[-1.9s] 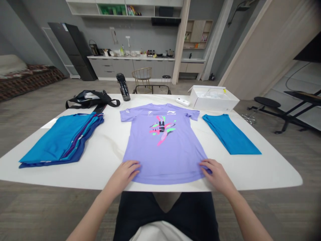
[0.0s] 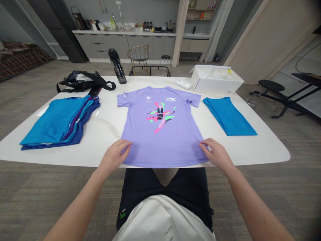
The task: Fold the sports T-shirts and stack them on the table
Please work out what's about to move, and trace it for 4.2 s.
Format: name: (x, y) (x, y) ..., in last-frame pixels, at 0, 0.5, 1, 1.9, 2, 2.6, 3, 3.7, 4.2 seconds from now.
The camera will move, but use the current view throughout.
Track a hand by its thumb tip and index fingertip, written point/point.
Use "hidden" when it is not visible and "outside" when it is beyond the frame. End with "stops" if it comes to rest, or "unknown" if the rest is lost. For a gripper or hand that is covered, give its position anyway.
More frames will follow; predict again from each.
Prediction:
left hand: (130, 146)/(134, 144) (144, 136)/(143, 126) (156, 105)/(153, 101) (149, 98)/(146, 95) (144, 94)/(140, 93) (138, 91)/(137, 89) (150, 106)/(149, 100) (148, 113)/(148, 107) (159, 117)/(162, 115)
right hand: (200, 144)/(199, 144) (181, 137)/(181, 129) (172, 112)/(174, 108) (181, 91)/(186, 92) (181, 91)/(185, 92) (183, 89)/(184, 89) (175, 103)/(178, 99) (193, 101)/(194, 100) (193, 102)/(192, 103)

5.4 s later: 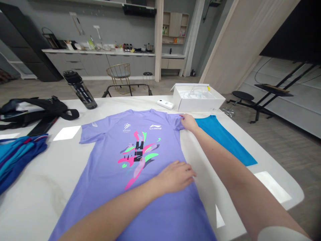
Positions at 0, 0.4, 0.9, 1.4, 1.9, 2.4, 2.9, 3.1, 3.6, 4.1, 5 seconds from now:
left hand: (194, 180)/(195, 176) (125, 123)/(123, 119) (107, 124)/(102, 120) (126, 117)/(123, 114) (119, 117)/(116, 114) (114, 119)/(113, 115) (128, 114)/(124, 112) (128, 114)/(124, 110) (124, 129)/(123, 123) (126, 148)/(124, 139) (124, 180)/(122, 163)
right hand: (183, 118)/(180, 115) (165, 116)/(166, 116) (165, 112)/(167, 111) (143, 116)/(149, 111) (163, 111)/(168, 111) (165, 113)/(170, 110) (141, 111)/(146, 109) (140, 110)/(146, 106) (149, 121)/(153, 117) (140, 144)/(145, 135) (139, 175)/(143, 157)

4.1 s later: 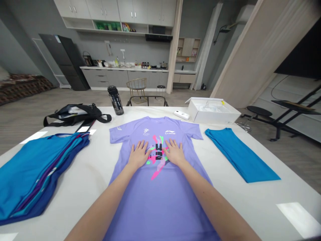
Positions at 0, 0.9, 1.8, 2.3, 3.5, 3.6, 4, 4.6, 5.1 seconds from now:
left hand: (151, 150)/(148, 142) (152, 176)/(150, 162) (142, 209)/(137, 189) (145, 222)/(143, 198) (145, 221)/(143, 198) (146, 222)/(143, 198) (146, 226)/(143, 201) (146, 173)/(145, 158) (146, 158)/(144, 147)
right hand: (163, 148)/(166, 141) (166, 173)/(168, 159) (198, 201)/(200, 182) (196, 211)/(195, 189) (197, 210)/(195, 188) (197, 211)/(195, 189) (198, 218)/(196, 195) (179, 166)/(179, 154) (179, 151)/(180, 142)

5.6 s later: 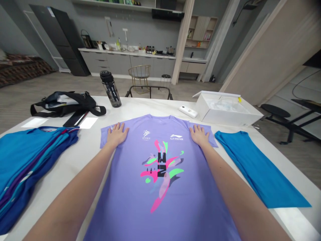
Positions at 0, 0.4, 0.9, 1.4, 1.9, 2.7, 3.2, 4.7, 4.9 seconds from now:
lavender printed sports T-shirt: (161, 181) (161, 181) (161, 181) (161, 181) (161, 181) (161, 181) (161, 181) (163, 174) (165, 175)
left hand: (128, 128)/(124, 123) (134, 124)/(130, 118) (149, 119)/(145, 114) (129, 124)/(126, 120) (139, 137)/(139, 129) (142, 167)/(140, 154) (136, 195)/(136, 176) (105, 129)/(101, 129) (107, 127)/(104, 129)
right hand: (191, 127)/(194, 125) (181, 124)/(186, 119) (165, 119)/(170, 115) (193, 125)/(198, 123) (182, 133)/(186, 128) (175, 158)/(177, 147) (179, 180)/(181, 165) (140, 145)/(138, 145) (124, 132)/(122, 132)

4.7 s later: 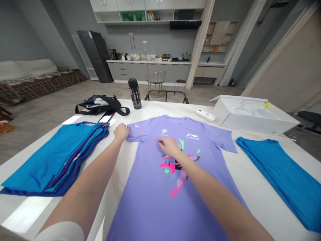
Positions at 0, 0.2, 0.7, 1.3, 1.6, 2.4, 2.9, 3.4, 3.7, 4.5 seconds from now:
lavender printed sports T-shirt: (178, 174) (180, 175) (180, 173) (178, 170) (178, 170) (178, 171) (177, 170) (177, 170) (177, 170) (175, 168)
left hand: (129, 127)/(126, 127) (131, 125)/(128, 127) (129, 118)/(128, 118) (134, 131)/(132, 123) (131, 137)/(128, 131) (133, 124)/(129, 120) (127, 126)/(128, 121) (127, 135)/(128, 132) (128, 138)/(131, 133) (144, 122)/(143, 120)
right hand: (159, 143)/(157, 143) (145, 130)/(144, 131) (140, 127)/(141, 126) (144, 133)/(144, 129) (141, 135)/(143, 129) (138, 139)/(140, 131) (140, 136)/(141, 130) (142, 138)/(144, 136) (139, 142)/(142, 136) (192, 126)/(197, 123)

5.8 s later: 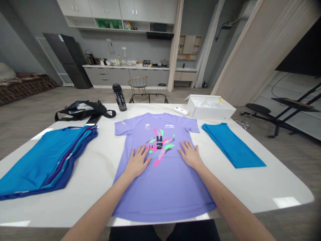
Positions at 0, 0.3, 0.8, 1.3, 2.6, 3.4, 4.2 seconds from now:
lavender printed sports T-shirt: (160, 152) (160, 152) (160, 152) (160, 152) (155, 166) (161, 157) (163, 163)
left hand: (150, 159)/(150, 148) (159, 179)/(159, 165) (155, 193)/(151, 175) (152, 180)/(151, 167) (171, 117)/(172, 117) (158, 107)/(159, 105) (148, 128)/(147, 128)
right hand: (179, 151)/(181, 143) (169, 177)/(167, 164) (182, 190)/(184, 174) (192, 179)/(190, 170) (195, 121)/(196, 122) (146, 108)/(148, 110) (162, 118)/(161, 118)

